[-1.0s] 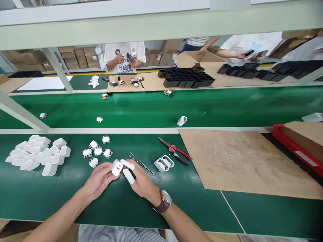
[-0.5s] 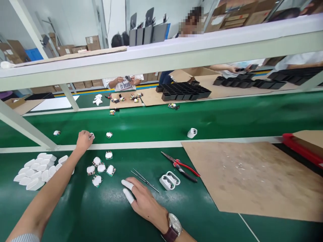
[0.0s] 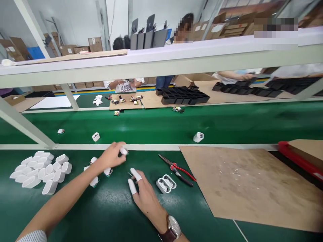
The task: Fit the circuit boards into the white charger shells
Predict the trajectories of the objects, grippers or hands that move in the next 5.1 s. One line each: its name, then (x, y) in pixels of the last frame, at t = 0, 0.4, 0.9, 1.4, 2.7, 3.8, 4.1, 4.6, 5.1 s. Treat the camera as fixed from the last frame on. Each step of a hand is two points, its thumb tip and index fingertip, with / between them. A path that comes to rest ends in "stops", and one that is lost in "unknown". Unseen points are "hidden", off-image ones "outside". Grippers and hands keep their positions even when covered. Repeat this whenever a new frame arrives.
white charger shell: (67, 167) (87, 171) (82, 169) (78, 166) (108, 195) (110, 195) (109, 196) (114, 194) (111, 193)
white-topped circuit board: (124, 151) (121, 188) (119, 191) (122, 191) (119, 196) (116, 195) (113, 196) hidden hidden
left hand: (122, 157)/(126, 146) (90, 173)/(87, 166) (80, 166)/(80, 160) (81, 172)/(80, 175) (117, 201)/(116, 186) (114, 199)/(116, 183) (116, 202)/(117, 186) (114, 201)/(118, 183) (113, 198)/(117, 196)
right hand: (133, 182)/(130, 169) (120, 193)/(123, 183) (125, 196)/(119, 186) (128, 199)/(120, 190) (127, 203)/(120, 185) (126, 201)/(114, 189) (118, 203)/(114, 195) (115, 204)/(113, 194) (120, 199)/(118, 189)

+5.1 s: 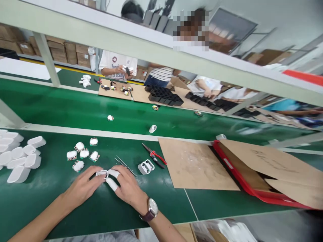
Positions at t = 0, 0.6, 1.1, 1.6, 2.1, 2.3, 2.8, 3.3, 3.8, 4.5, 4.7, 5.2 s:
white charger shell: (102, 175) (96, 172) (95, 172) (102, 172) (103, 175) (100, 175) (98, 175) (104, 177) (86, 117) (93, 121) stops
white charger shell: (36, 142) (36, 142) (36, 142) (36, 142) (36, 142) (36, 142) (36, 142) (36, 142) (36, 142) (42, 140) (64, 138) (95, 173)
white-topped circuit board: (110, 118) (110, 118) (107, 142) (110, 162) (110, 162) (110, 162) (110, 162) (110, 162) (109, 163) (109, 163) (108, 163) (112, 163)
left hand: (101, 180)/(106, 178) (100, 181)/(103, 173) (99, 181)/(99, 173) (99, 180)/(100, 182) (100, 180)/(101, 182) (99, 180)/(102, 182) (100, 181)/(102, 176) (101, 183)/(105, 184) (85, 122)/(84, 123) (46, 139)/(44, 143) (65, 142)/(64, 143) (101, 180)/(100, 172)
right hand: (110, 180)/(108, 171) (119, 127)/(119, 121) (110, 148)/(109, 146) (120, 165)/(116, 159) (122, 180)/(117, 180) (119, 179)/(114, 181) (117, 179)/(114, 185) (129, 165)/(125, 164) (110, 165)/(111, 163) (108, 171)/(106, 162) (112, 168)/(109, 162) (113, 170)/(111, 156)

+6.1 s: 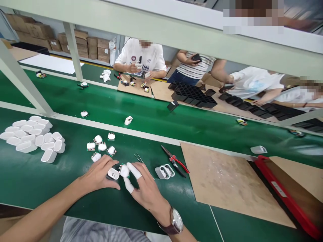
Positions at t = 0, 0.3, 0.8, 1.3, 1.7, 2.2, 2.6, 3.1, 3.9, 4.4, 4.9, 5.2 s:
white charger shell: (113, 174) (112, 177) (114, 178) (113, 178) (113, 176) (115, 177) (121, 178) (126, 179) (142, 171) (135, 136) (132, 121) (132, 121)
white-topped circuit board: (124, 171) (125, 174) (117, 178) (115, 177) hidden hidden hidden hidden hidden hidden hidden hidden
white-topped circuit board: (84, 114) (84, 114) (84, 114) (84, 114) (84, 114) (84, 114) (127, 122) (122, 151) (122, 151) (122, 151) (122, 150) (123, 166)
left hand: (119, 187)/(120, 163) (119, 185)/(120, 174) (121, 180)/(117, 170) (119, 177)/(115, 173) (122, 183)/(118, 172) (113, 163)/(118, 149) (127, 126)/(130, 122) (116, 169)/(119, 165) (120, 167)/(122, 166) (114, 134)/(111, 133) (89, 121)/(85, 116) (59, 157)/(53, 151)
right hand: (128, 177)/(126, 163) (128, 180)/(127, 166) (122, 184)/(118, 168) (121, 183)/(113, 169) (116, 183)/(113, 174) (114, 182)/(112, 173) (115, 184)/(112, 177) (120, 182)/(120, 173) (124, 184)/(127, 161) (125, 177)/(129, 158) (121, 158)/(121, 156) (128, 170)/(121, 164)

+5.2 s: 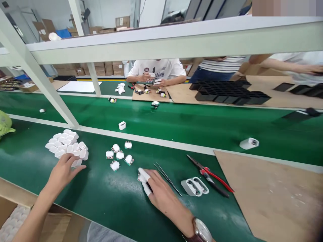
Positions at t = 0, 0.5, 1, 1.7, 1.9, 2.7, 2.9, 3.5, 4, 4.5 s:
white charger shell: (77, 163) (96, 160) (135, 174) (136, 182) (137, 182) (137, 183) (139, 184) (136, 179) (136, 179) (137, 184)
white-topped circuit board: (141, 176) (144, 178) (151, 183) (141, 183) (141, 182) (138, 182) hidden hidden hidden hidden
left hand: (84, 163)/(80, 157) (100, 167)/(100, 161) (137, 186)/(140, 166) (133, 185)/(140, 168) (133, 185)/(140, 168) (135, 188)/(140, 168) (135, 189)/(139, 168) (135, 185)/(139, 186) (137, 184)/(139, 187) (137, 186)/(136, 182)
right hand: (147, 181)/(139, 174) (149, 187)/(142, 172) (155, 188)/(152, 175) (150, 191)/(143, 180) (149, 190)/(143, 184) (144, 190)/(140, 183) (139, 191)/(136, 182) (150, 186)/(142, 179) (167, 183)/(158, 176) (162, 198)/(153, 199)

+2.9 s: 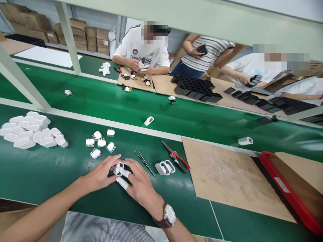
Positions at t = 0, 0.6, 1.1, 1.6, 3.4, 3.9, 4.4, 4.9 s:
white charger shell: (119, 169) (121, 168) (125, 170) (118, 173) (152, 116) stops
white-topped circuit board: (68, 92) (68, 92) (68, 92) (68, 92) (68, 92) (130, 96) (148, 122) (135, 147)
white-topped circuit board: (1, 85) (1, 85) (1, 85) (1, 85) (87, 97) (109, 107) (133, 117) (126, 139)
left hand: (116, 174)/(121, 155) (116, 171)/(120, 172) (118, 170)/(120, 173) (118, 172)/(117, 168) (91, 99)/(89, 97) (121, 100)/(123, 97) (138, 123)/(142, 121) (112, 136)/(117, 124)
right hand: (120, 177)/(118, 169) (130, 171)/(123, 165) (145, 166)/(138, 160) (140, 180)/(133, 182) unknown

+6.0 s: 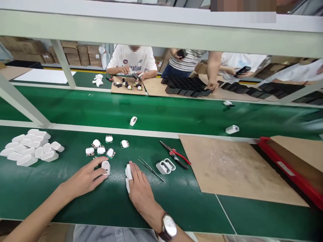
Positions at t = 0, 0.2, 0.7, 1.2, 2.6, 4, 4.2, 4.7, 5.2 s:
white charger shell: (105, 167) (118, 173) (115, 170) (116, 175) (111, 175) (106, 119) (112, 120) (114, 123) (114, 123)
white charger shell: (163, 167) (163, 167) (163, 167) (163, 167) (163, 167) (163, 165) (160, 168) (132, 179) (131, 177)
white-topped circuit board: (128, 172) (130, 175) (129, 185) (126, 179) (118, 176) hidden hidden hidden hidden
left hand: (104, 174)/(106, 175) (116, 176)/(122, 170) (116, 179)/(120, 160) (119, 183)/(123, 169) (117, 181)/(121, 169) (106, 120)/(103, 120) (115, 126)/(111, 119) (136, 187)/(134, 168) (133, 186)/(131, 167)
right hand: (133, 180)/(125, 167) (132, 180)/(132, 164) (140, 192)/(128, 187) (131, 184)/(129, 173) (126, 182)/(120, 172) (179, 177)/(161, 162) (170, 175)/(163, 160) (139, 186)/(132, 174) (134, 183)/(128, 173)

